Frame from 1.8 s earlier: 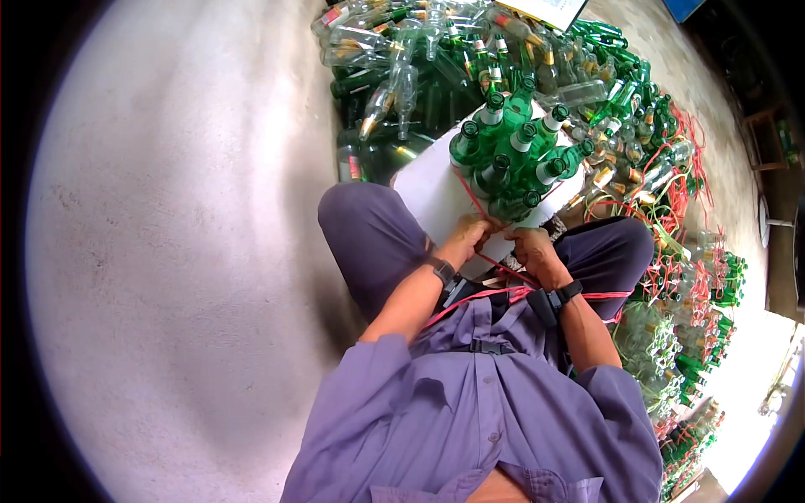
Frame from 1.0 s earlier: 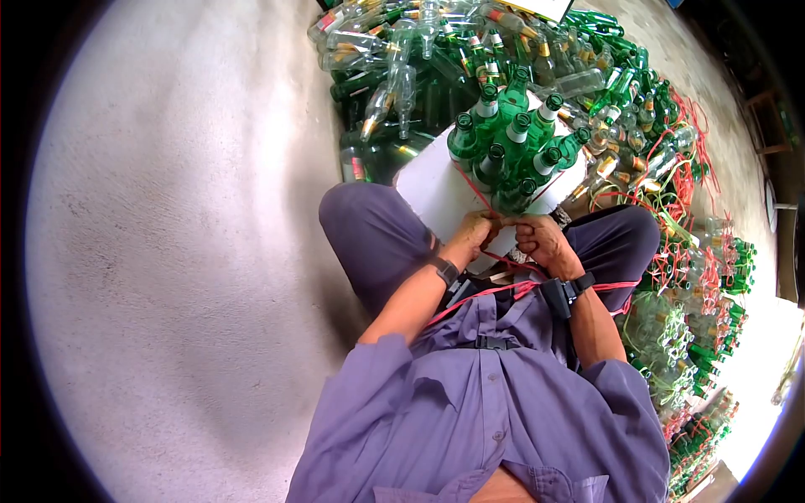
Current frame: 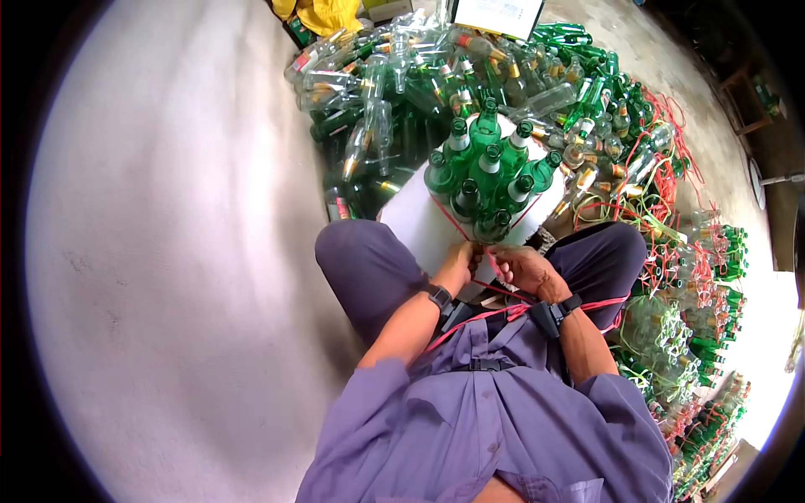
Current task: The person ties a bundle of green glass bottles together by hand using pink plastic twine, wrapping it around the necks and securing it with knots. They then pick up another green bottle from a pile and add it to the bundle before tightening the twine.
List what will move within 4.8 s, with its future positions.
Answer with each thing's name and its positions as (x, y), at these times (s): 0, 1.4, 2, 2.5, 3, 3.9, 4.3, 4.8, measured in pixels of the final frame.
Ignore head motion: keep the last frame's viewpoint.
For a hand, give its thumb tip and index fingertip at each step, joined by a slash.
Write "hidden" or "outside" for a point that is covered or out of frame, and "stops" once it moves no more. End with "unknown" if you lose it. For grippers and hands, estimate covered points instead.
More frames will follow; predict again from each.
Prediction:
right hand: (501, 245)/(491, 249) (484, 245)/(483, 246) (485, 246)/(491, 246) (505, 245)/(497, 240) (540, 235)/(540, 235) (521, 231)/(517, 226) (503, 240)/(496, 239) (490, 250)/(486, 253)

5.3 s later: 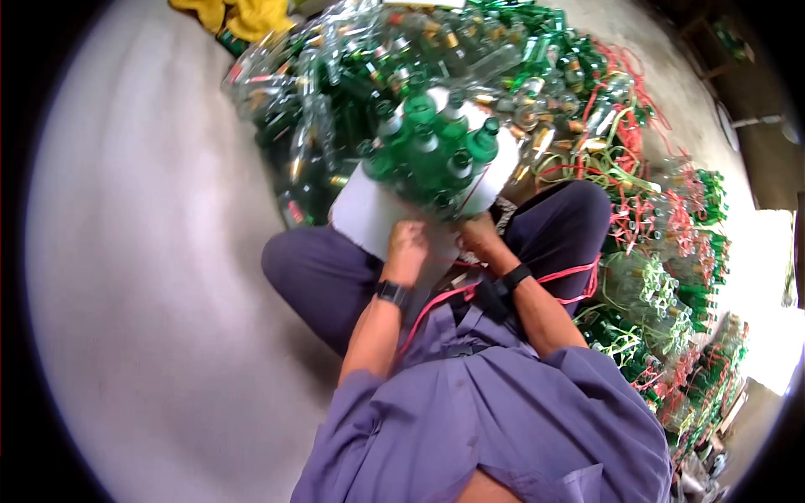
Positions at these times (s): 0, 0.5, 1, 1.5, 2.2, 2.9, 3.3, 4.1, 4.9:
left hand: (415, 227)/(415, 226) (421, 234)/(421, 219) (420, 232)/(417, 221) (427, 225)/(431, 225) (432, 226)/(433, 230) (433, 228)/(437, 224) (437, 225)/(438, 225) (427, 230)/(426, 235) (429, 238)/(430, 237)
right hand: (453, 219)/(451, 222) (453, 219)/(453, 222) (454, 217)/(455, 221) (455, 221)/(460, 226) (440, 257)/(447, 256) (444, 228)/(446, 234) (441, 230)/(440, 233) (442, 226)/(446, 231) (438, 234)/(438, 239)

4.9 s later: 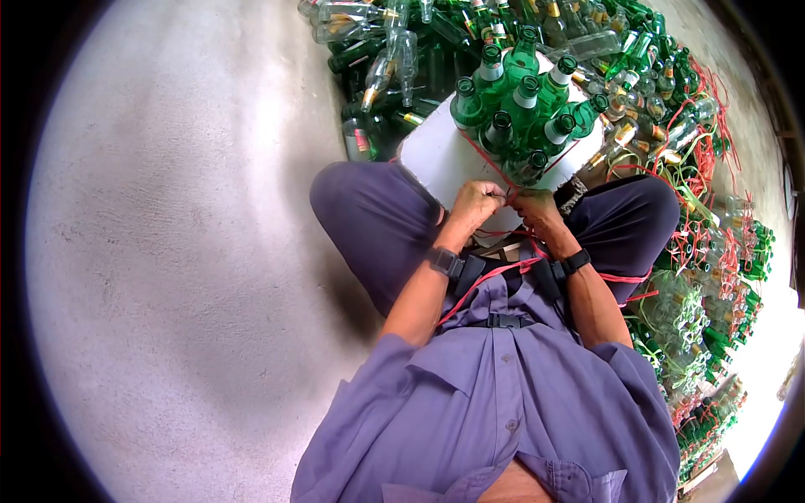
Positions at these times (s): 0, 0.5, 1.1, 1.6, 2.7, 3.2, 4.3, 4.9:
left hand: (502, 197)/(503, 197) (497, 192)/(498, 189) (497, 179)/(495, 187) (501, 186)/(501, 187) (504, 186)/(500, 184) (503, 182)/(499, 179) (502, 187)/(505, 183) (512, 187)/(507, 185)

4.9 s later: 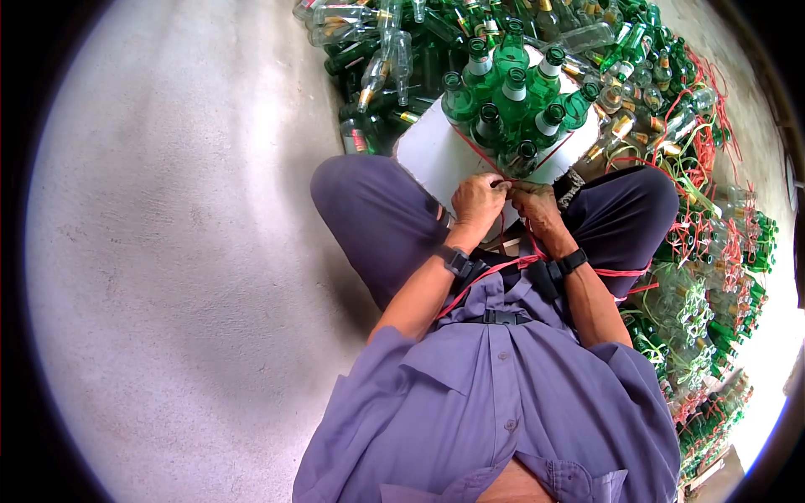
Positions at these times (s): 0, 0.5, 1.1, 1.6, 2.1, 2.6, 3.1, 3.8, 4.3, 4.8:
left hand: (506, 181)/(501, 179) (496, 179)/(495, 178) (491, 170)/(492, 173) (492, 168)/(494, 171) (494, 167)/(495, 167) (495, 168)/(495, 170) (496, 171)/(495, 168) (499, 172)/(499, 172) (500, 175)/(499, 174) (509, 178)/(503, 175)

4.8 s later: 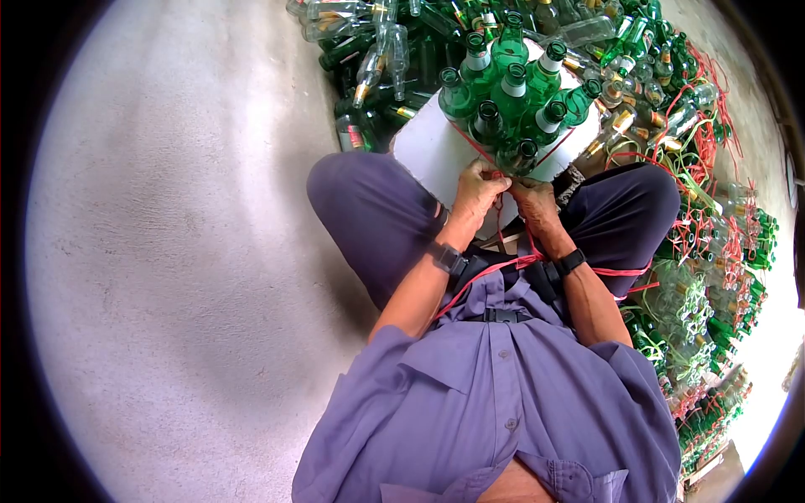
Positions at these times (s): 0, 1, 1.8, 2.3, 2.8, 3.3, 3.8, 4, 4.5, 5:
left hand: (508, 176)/(502, 172) (494, 169)/(493, 173) (493, 165)/(493, 170) (495, 170)/(495, 172) (490, 177)/(494, 176) (478, 167)/(479, 164) (476, 154)/(476, 152) (474, 146)/(473, 145) (490, 174)/(492, 180) (512, 181)/(516, 190)
right hand: (509, 180)/(509, 189) (509, 183)/(503, 187) (508, 187)/(504, 197) (510, 196)/(504, 200) (509, 195)/(505, 201) (509, 190)/(507, 195) (515, 192)/(512, 198) (522, 193)/(520, 199) (519, 195)/(517, 203) (519, 200)/(519, 206)

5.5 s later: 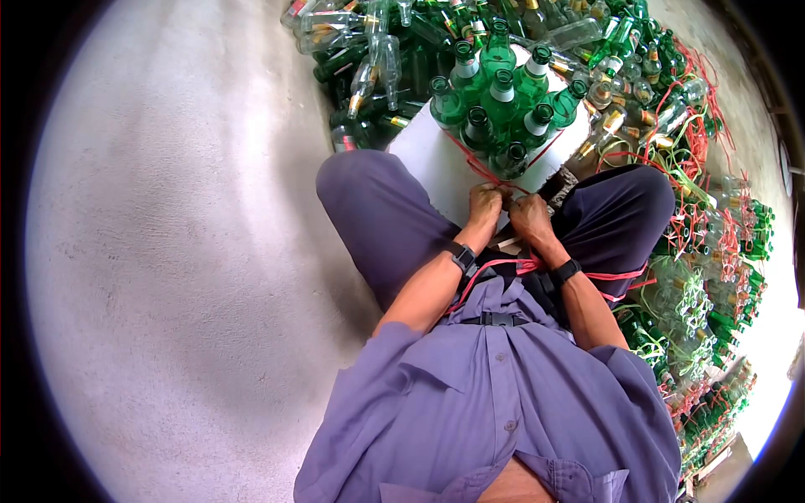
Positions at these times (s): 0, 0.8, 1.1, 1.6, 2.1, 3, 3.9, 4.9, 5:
pink plastic twine: (496, 181) (495, 178) (495, 178) (498, 184) (507, 188) (513, 233) (512, 224) (495, 196) (493, 191)
left hand: (508, 183)/(510, 189) (506, 182)/(510, 188) (505, 179)/(510, 188) (510, 184)/(515, 195) (514, 200)/(511, 197) (503, 201)/(508, 195) (504, 195)/(506, 194) (483, 167)/(451, 141) (482, 163)/(452, 140)
right hand: (512, 201)/(515, 206) (513, 211)/(516, 218) (509, 217)/(513, 223) (512, 216)/(514, 220) (521, 211)/(519, 217) (571, 93)/(561, 104) (549, 101)/(553, 108) (533, 68)/(530, 70) (535, 69)/(530, 71)

